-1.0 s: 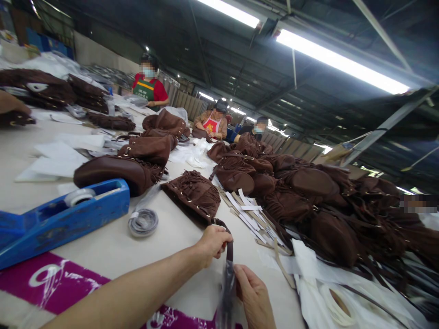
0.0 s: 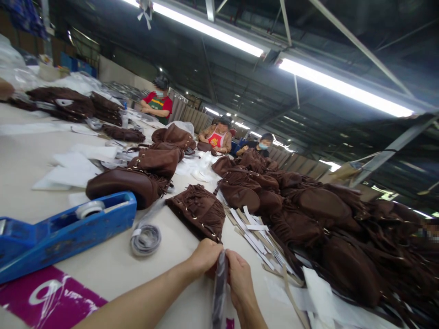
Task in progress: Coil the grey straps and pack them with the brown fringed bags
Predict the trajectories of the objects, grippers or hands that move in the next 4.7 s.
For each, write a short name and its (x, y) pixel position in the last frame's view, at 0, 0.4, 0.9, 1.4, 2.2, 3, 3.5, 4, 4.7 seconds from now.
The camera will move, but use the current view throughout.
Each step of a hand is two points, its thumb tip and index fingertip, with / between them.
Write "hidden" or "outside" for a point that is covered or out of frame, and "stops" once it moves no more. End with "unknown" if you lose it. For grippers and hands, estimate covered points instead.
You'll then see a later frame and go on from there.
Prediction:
brown fringed bag: (199, 211) (199, 211) (199, 211) (199, 211) (199, 211) (212, 228) (213, 231) (206, 219) (202, 213)
strap in grey plastic sleeve: (219, 288) (214, 282) (196, 285) (243, 299) (285, 295) (251, 259) (243, 258) (212, 210) (216, 226)
left hand: (224, 246)/(222, 259) (227, 271)/(227, 272) (219, 246)/(221, 258) (238, 229)/(243, 248) (253, 266)/(248, 277) (245, 257)/(252, 273) (248, 258)/(244, 268) (214, 212)/(210, 218) (219, 225)/(214, 233)
right hand: (227, 249)/(226, 260) (230, 236)/(227, 243) (218, 226)/(218, 230) (250, 302)/(237, 307) unknown

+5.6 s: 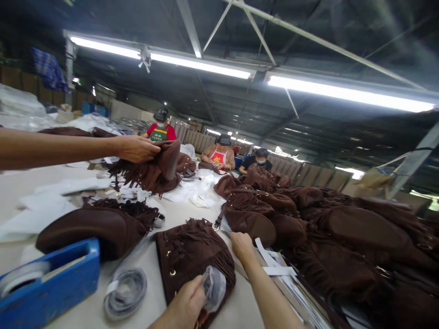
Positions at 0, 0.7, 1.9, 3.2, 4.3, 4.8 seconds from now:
strap in grey plastic sleeve: (213, 288) (213, 289) (217, 290) (214, 289) outside outside
white and tan paper strip: hidden hidden (248, 300) hidden outside outside
left hand: (213, 283)/(212, 297) (215, 288)/(211, 301) (213, 291)/(211, 304) (213, 290)/(211, 303) outside outside
right hand: (230, 242)/(233, 241) (242, 267)/(242, 269) (262, 328)/outside (288, 317)/(279, 315) outside outside

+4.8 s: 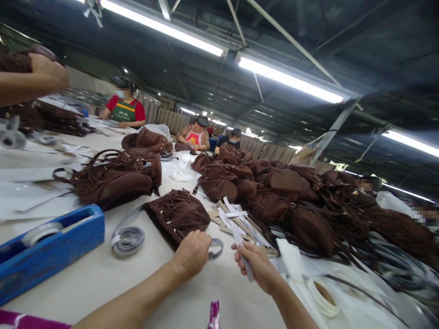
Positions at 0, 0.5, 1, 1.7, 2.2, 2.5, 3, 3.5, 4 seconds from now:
strap in grey plastic sleeve: (214, 248) (222, 254) (225, 258) (229, 269) (234, 271) (237, 273) (237, 278) (235, 277) (234, 281)
white and tan paper strip: (244, 255) (256, 290) (230, 290) (229, 275) (239, 266) (239, 267) (240, 278) (237, 268) (237, 276)
left hand: (204, 249)/(207, 249) (211, 254)/(214, 254) (215, 256)/(217, 258) (222, 272)/(225, 272) (236, 272)/(231, 269) (234, 275)/(232, 274) (235, 279)/(231, 277) (234, 280)/(230, 277) (232, 287)/(231, 286)
right hand: (237, 243)/(234, 250) (257, 295)/(250, 294) (238, 304)/(228, 302) (236, 280)/(225, 278) (241, 280)/(235, 267) (246, 281)/(239, 284) (249, 300)/(244, 300) (246, 290)/(239, 290) (242, 286)/(242, 296)

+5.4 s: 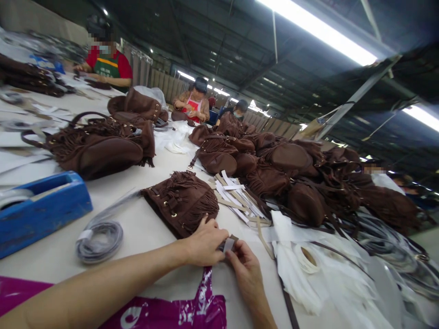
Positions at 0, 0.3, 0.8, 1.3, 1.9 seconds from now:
strap in grey plastic sleeve: (226, 246) (229, 250) (229, 242) (228, 239) (232, 238)
white and tan paper strip: (230, 245) (232, 244) (235, 240) (235, 237) (233, 236)
left hand: (223, 255)/(225, 245) (224, 242)/(223, 250) (228, 251)/(230, 243) (228, 242)/(228, 245) (225, 238)/(224, 243)
right hand: (227, 250)/(230, 253) (230, 246)/(229, 244) (234, 243)/(233, 243) (234, 240)/(234, 242) (234, 234)/(235, 242)

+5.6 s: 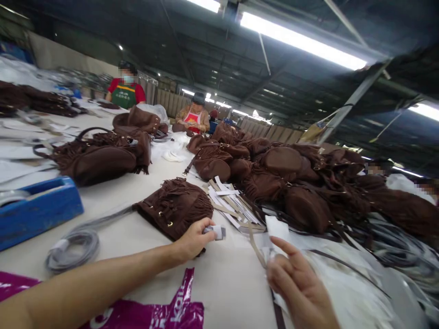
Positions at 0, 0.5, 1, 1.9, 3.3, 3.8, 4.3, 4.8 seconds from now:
brown fringed bag: (175, 207) (175, 207) (175, 207) (175, 207) (175, 207) (175, 207) (185, 217) (192, 204)
strap in grey plastic sleeve: (216, 233) (212, 231) (212, 229) (215, 243) (212, 254) (217, 243) (229, 251) (215, 224)
white and tan paper strip: (217, 233) (216, 232) (215, 229) (217, 243) (218, 254) (221, 240) hidden hidden
left hand: (218, 234)/(216, 233) (214, 235)/(215, 233) (213, 232)/(214, 232) (212, 238)/(214, 245) (214, 242)/(221, 246) (222, 247)/(224, 232) (142, 234)/(157, 208) (163, 219)/(174, 202)
right hand: (275, 261)/(271, 242) (218, 238)/(228, 228) (216, 231)/(225, 230) (212, 245)/(229, 238) (222, 253)/(222, 240) (222, 242)/(222, 232) (235, 248)/(238, 239) (190, 230)/(181, 226)

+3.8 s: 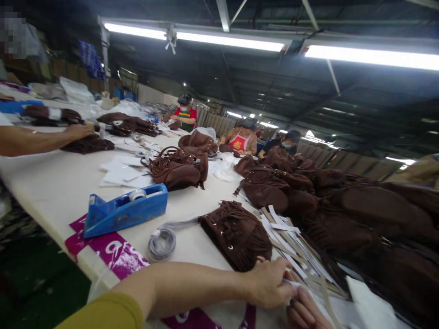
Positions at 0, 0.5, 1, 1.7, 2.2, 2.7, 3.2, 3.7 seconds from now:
brown fringed bag: (237, 234) (245, 242) (253, 230) (251, 235) (250, 230) (250, 231) (251, 233) (247, 226)
strap in grey plastic sleeve: (292, 289) (306, 307) (294, 265) stops
left hand: (297, 297)/(296, 277) (208, 245)/(221, 223) (223, 236)/(233, 222) (232, 252)/(238, 250) (242, 236)/(243, 242) (245, 247)/(240, 245) (237, 248)/(236, 248) (236, 249)/(238, 249)
right hand: (297, 291)/(291, 277) (315, 306)/(314, 295) (255, 259)/(245, 251) (282, 251)/(268, 239) (246, 229)/(243, 227) (243, 245)/(236, 242) (243, 252)/(233, 226) (240, 235)/(233, 217)

